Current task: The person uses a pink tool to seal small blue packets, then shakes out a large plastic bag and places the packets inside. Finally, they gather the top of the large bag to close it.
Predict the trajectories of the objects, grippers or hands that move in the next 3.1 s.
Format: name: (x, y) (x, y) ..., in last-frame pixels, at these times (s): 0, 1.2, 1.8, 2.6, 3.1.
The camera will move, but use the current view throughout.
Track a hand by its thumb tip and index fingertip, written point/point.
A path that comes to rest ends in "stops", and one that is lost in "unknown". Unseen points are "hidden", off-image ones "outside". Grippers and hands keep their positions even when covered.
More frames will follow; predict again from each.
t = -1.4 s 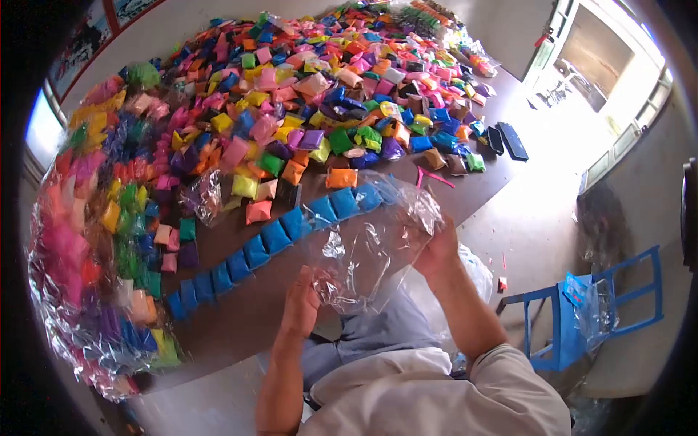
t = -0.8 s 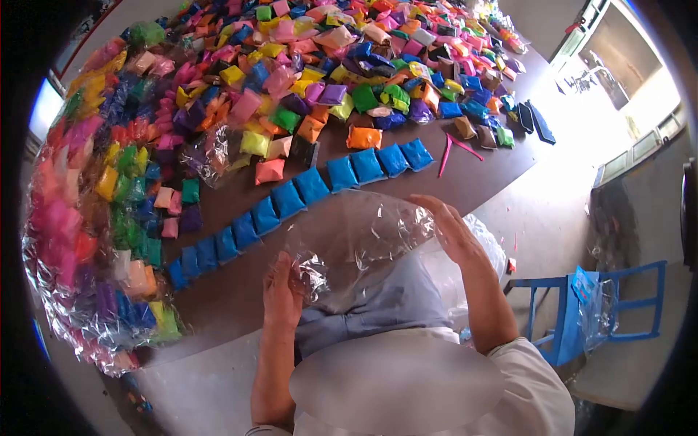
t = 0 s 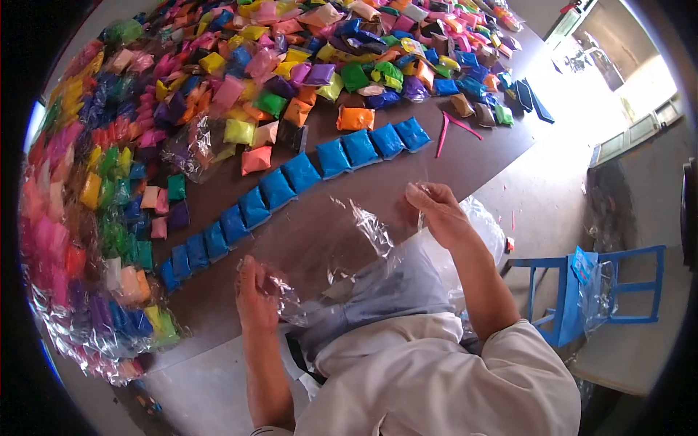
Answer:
clear plastic bag: (344, 253) (354, 280) (306, 242) (299, 239) (291, 243)
left hand: (246, 256)/(257, 278) (229, 266)/(246, 276) (224, 296)/(254, 300) (283, 328)/(292, 301) (279, 328)/(286, 310)
right hand: (409, 190)/(402, 200) (429, 284)/(457, 274) (390, 308)/(408, 326) (317, 350)/(298, 324) (307, 344)/(289, 312)

